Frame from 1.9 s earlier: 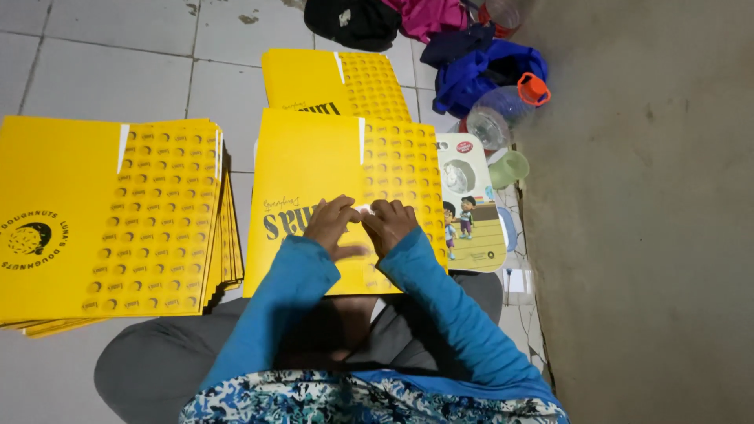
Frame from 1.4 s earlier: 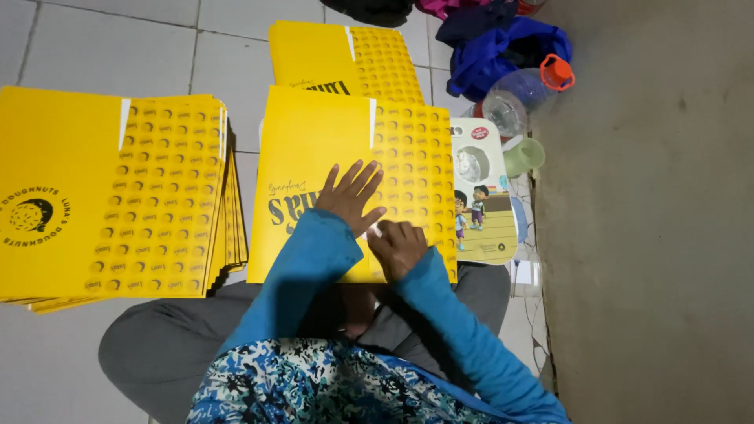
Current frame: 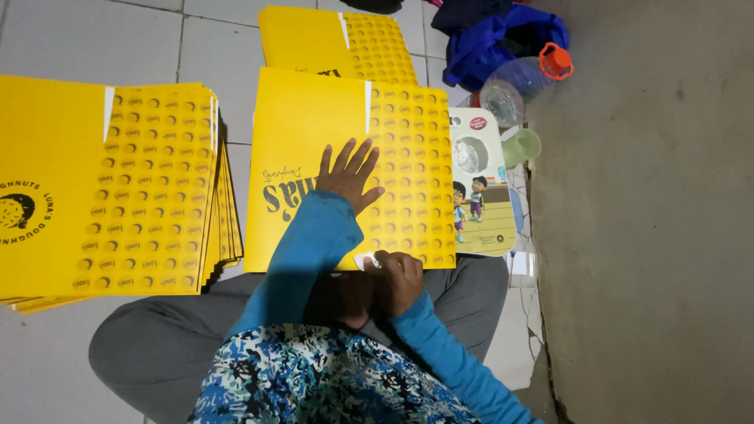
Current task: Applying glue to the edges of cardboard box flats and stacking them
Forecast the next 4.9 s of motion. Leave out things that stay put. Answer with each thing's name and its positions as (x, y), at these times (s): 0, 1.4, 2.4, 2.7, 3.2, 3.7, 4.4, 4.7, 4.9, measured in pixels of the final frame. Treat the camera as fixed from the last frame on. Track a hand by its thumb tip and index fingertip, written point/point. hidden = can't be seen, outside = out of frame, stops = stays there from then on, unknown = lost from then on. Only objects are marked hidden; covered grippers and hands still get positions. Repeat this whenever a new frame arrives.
small white cloth wad: (368, 260) (366, 268) (367, 272) (384, 269) (375, 265) (393, 277) (395, 265) stops
left hand: (384, 189)/(378, 152) (385, 190)/(381, 155) (384, 191)/(381, 156) (383, 192)/(382, 158) (385, 191)/(384, 158) (384, 190)/(382, 168) (367, 266)/(376, 220) stops
right hand: (369, 267)/(374, 255) (373, 281)/(370, 273) (374, 288)/(369, 278) (393, 280)/(389, 270) (381, 270)/(376, 266) (407, 281)/(402, 268) (389, 269)/(389, 258) (387, 270)/(384, 264) (385, 270)/(379, 263)

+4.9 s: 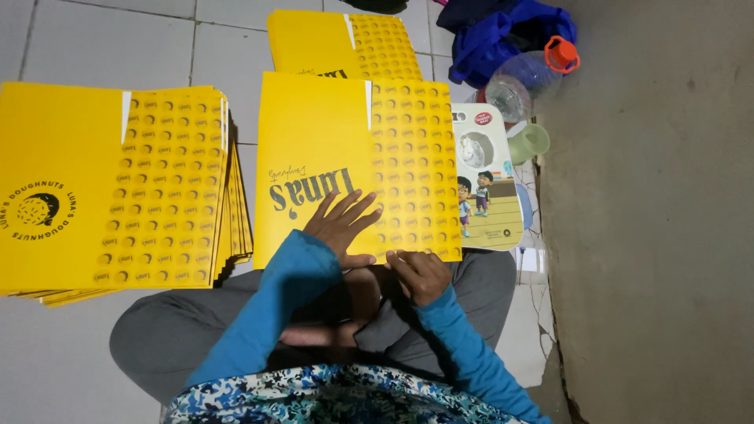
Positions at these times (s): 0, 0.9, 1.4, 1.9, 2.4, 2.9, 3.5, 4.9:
small white cloth wad: (397, 258) (371, 231) (370, 201) (369, 140) (364, 160) (362, 146) (362, 197) (365, 231)
left hand: (374, 261)/(380, 216) (358, 218)/(369, 199) (360, 213)/(362, 190) (362, 219)/(363, 187) (368, 216)/(369, 190) (367, 219)/(369, 192) (371, 217)/(358, 182) (354, 214)/(369, 193)
right hand: (389, 265)/(384, 258) (374, 233)/(373, 228) (371, 203)/(377, 207) (374, 141)/(381, 143) (365, 168)/(373, 170) (363, 150)/(370, 153) (367, 202)/(370, 204) (368, 223)/(371, 233)

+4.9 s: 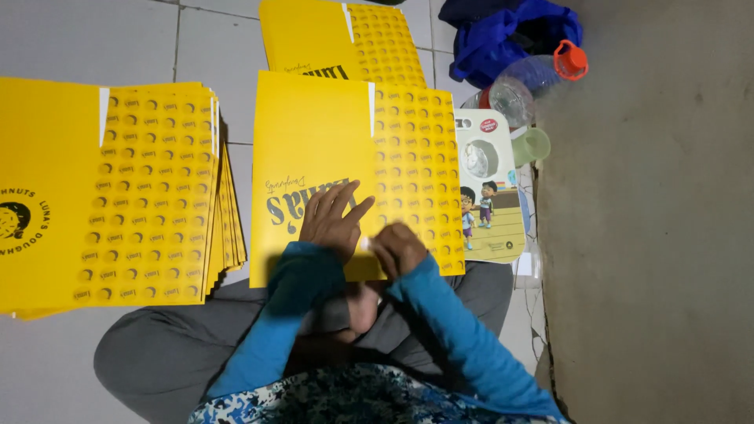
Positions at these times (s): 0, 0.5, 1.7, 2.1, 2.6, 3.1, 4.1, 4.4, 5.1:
small white cloth wad: (368, 243) (367, 234) (368, 245) (363, 161) (365, 189) (366, 163) (363, 147) (364, 174) (420, 312)
left hand: (354, 223)/(371, 201) (359, 220)/(370, 198) (358, 220)/(368, 199) (372, 228)/(366, 195) (364, 221)/(363, 193) (361, 221)/(363, 190) (358, 221)/(361, 192) (356, 220)/(361, 191) (358, 228)/(369, 204)
right hand: (371, 235)/(373, 245) (369, 231)/(377, 239) (367, 248)/(374, 247) (365, 164)/(372, 165) (367, 190)/(376, 199) (368, 167)/(375, 170) (366, 153)/(373, 154) (367, 181)/(376, 190) (414, 302)/(407, 300)

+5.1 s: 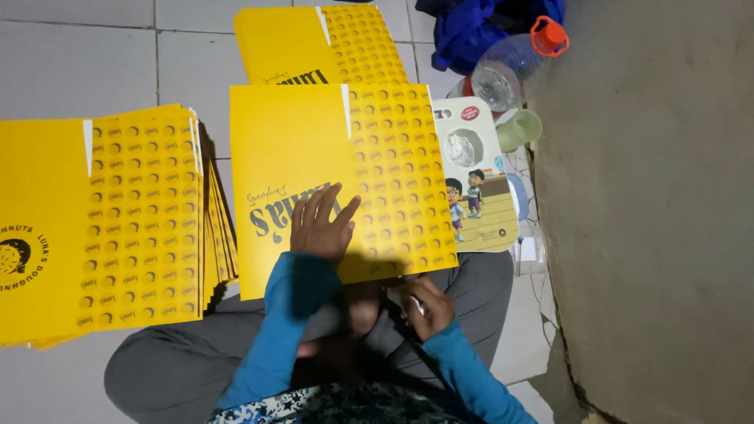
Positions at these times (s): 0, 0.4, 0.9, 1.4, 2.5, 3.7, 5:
yellow Luna's cardboard box flat: (339, 184) (339, 184) (342, 182) (346, 186) (341, 35) (332, 58) (332, 58)
small white cloth wad: (416, 306) (416, 303) (414, 294) (455, 279) (455, 104) (439, 106) (460, 148)
yellow Luna's cardboard box flat: (86, 223) (86, 223) (86, 223) (86, 223) (86, 223) (86, 223) (70, 235)
left hand: (348, 228)/(356, 202) (361, 236)/(357, 202) (373, 258)/(358, 203) (273, 261)/(236, 233) (261, 110)/(249, 104) (261, 105)/(248, 95) (137, 330)/(131, 321)
right hand: (409, 296)/(403, 296) (414, 275)/(414, 263) (412, 268)/(421, 264) (459, 254)/(458, 253) (458, 84)/(458, 71) (448, 89)/(445, 79) (469, 157)/(468, 146)

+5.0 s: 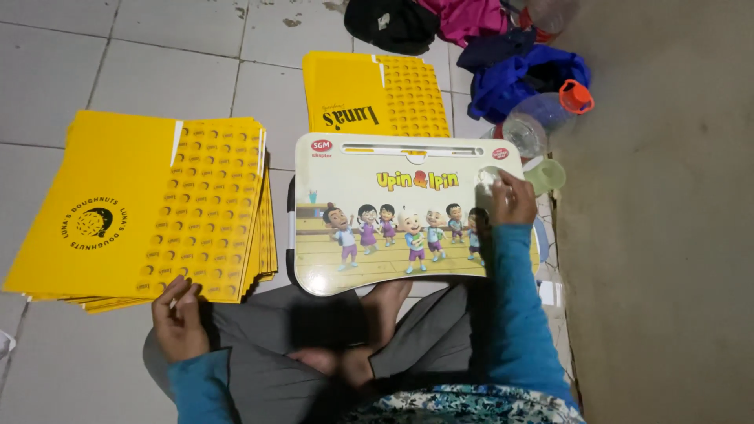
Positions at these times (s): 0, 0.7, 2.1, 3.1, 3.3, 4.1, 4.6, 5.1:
yellow Luna's cardboard box flat: (151, 205) (154, 208) (313, 191) (365, 219) (363, 219) (333, 224) (314, 192) (346, 204)
Upin & Ipin cartoon lap table: (406, 214) (406, 214) (406, 214) (406, 214) (406, 214) (487, 215) (478, 233) (522, 278)
left hand: (189, 294)/(184, 286) (180, 287)/(143, 284) (269, 275)/(233, 265) (344, 299)/(310, 265) (341, 301)/(306, 266) (292, 299)/(273, 287) (283, 264)/(257, 244) (301, 261)/(284, 239)
right hand: (497, 186)/(497, 177) (264, 291)/(252, 281) (427, 278)/(429, 277) (442, 308)/(454, 280) (440, 306)/(453, 278) (530, 227)/(539, 218) (522, 247)/(514, 240) (537, 309)/(525, 315)

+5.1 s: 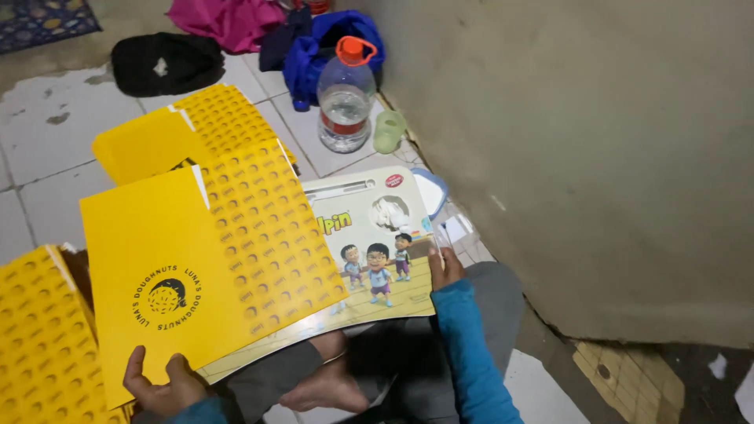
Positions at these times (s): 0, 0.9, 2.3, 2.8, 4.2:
yellow Luna's cardboard box flat: (206, 269) (199, 232) (239, 266) (306, 250) (292, 246)
Upin & Ipin cartoon lap table: (359, 253) (392, 213) stops
left hand: (176, 359)/(138, 352) (181, 331)/(128, 320) (356, 392)/(362, 381) (339, 376)/(351, 362) (272, 360)/(233, 317)
right hand: (431, 252)/(430, 261) (411, 247)/(416, 225) (429, 276)/(421, 268) (389, 321)/(389, 264) (395, 300)/(393, 257)

